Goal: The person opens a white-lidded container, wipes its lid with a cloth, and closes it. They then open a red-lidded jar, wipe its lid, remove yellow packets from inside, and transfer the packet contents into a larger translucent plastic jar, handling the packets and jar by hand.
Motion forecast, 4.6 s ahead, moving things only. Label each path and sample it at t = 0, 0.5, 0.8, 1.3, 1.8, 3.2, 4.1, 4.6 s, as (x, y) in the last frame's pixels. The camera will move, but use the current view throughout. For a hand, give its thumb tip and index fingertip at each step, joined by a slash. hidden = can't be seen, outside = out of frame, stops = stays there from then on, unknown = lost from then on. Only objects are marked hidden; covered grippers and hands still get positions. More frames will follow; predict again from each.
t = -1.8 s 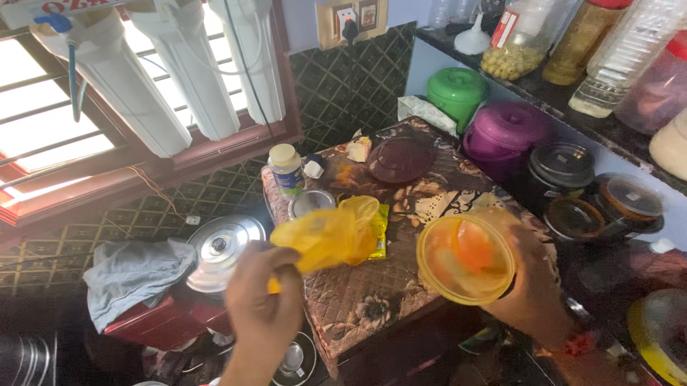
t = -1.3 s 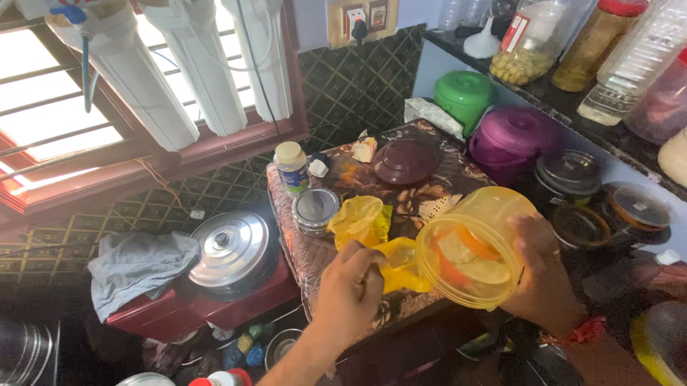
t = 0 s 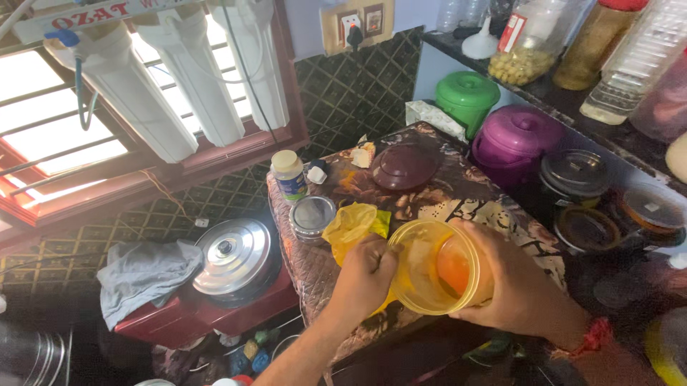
translucent yellow plastic jar: (442, 267) (477, 248) (472, 261) (478, 270) (482, 260) (452, 220) (438, 219) (430, 213)
yellow plastic packet: (393, 287) (413, 263) (424, 287) (425, 308) (417, 262) (396, 263) (399, 269) (402, 266)
left hand: (395, 249)/(392, 260) (398, 270)/(406, 257) (411, 287)/(414, 274) (408, 301)/(433, 296) (414, 283)/(409, 231) (414, 275)/(388, 226) (418, 277)/(393, 226) (412, 280)/(390, 226)
right hand: (458, 314)/(462, 220) (491, 289)/(502, 213) (486, 300)/(486, 228) (497, 308)/(501, 240) (493, 302)/(508, 233) (475, 260)/(422, 210) (463, 246)/(403, 209) (454, 243)/(393, 212)

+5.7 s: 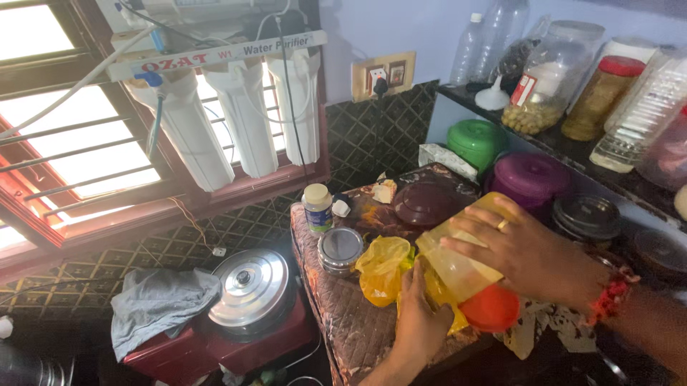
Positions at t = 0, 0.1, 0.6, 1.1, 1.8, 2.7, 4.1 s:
translucent yellow plastic jar: (468, 247) (467, 245) (470, 248) (473, 250) (473, 253) (483, 245) (488, 248)
yellow plastic packet: (438, 297) (438, 295) (440, 296) (442, 299) (443, 300) (449, 309) (443, 312)
right hand: (494, 273)/(435, 235) (497, 272)/(435, 235) (504, 265)/(442, 235) (502, 271)/(442, 241) (502, 269)/(437, 239) (490, 259)/(452, 234) (500, 261)/(456, 236)

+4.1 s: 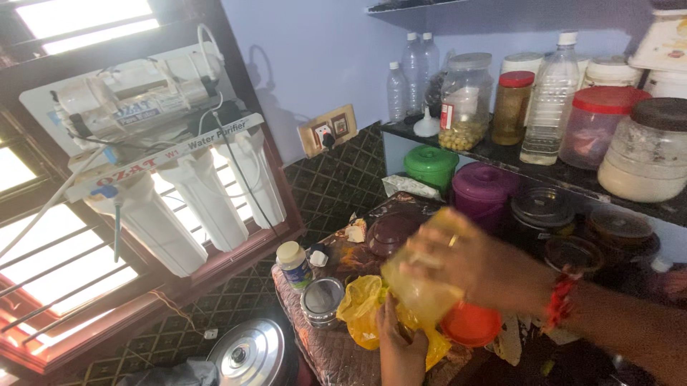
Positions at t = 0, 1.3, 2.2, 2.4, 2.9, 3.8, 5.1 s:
translucent yellow plastic jar: (432, 268) (446, 287) (450, 278) (455, 269) (437, 277) (425, 287) (425, 278)
yellow plastic packet: (426, 337) (431, 346) (431, 343) (430, 341) (427, 347) stops
left hand: (420, 331)/(392, 290) (410, 302)/(420, 305) (411, 301)/(422, 301) (413, 308)/(415, 290) (408, 312)/(396, 287) (407, 319)/(369, 292) (409, 316)/(371, 291)
right hand: (447, 275)/(399, 266) (465, 315)/(439, 256) (497, 251)/(464, 253) (490, 250)/(476, 235) (463, 264)/(462, 230) (444, 287)/(450, 240) (444, 277)/(453, 242)

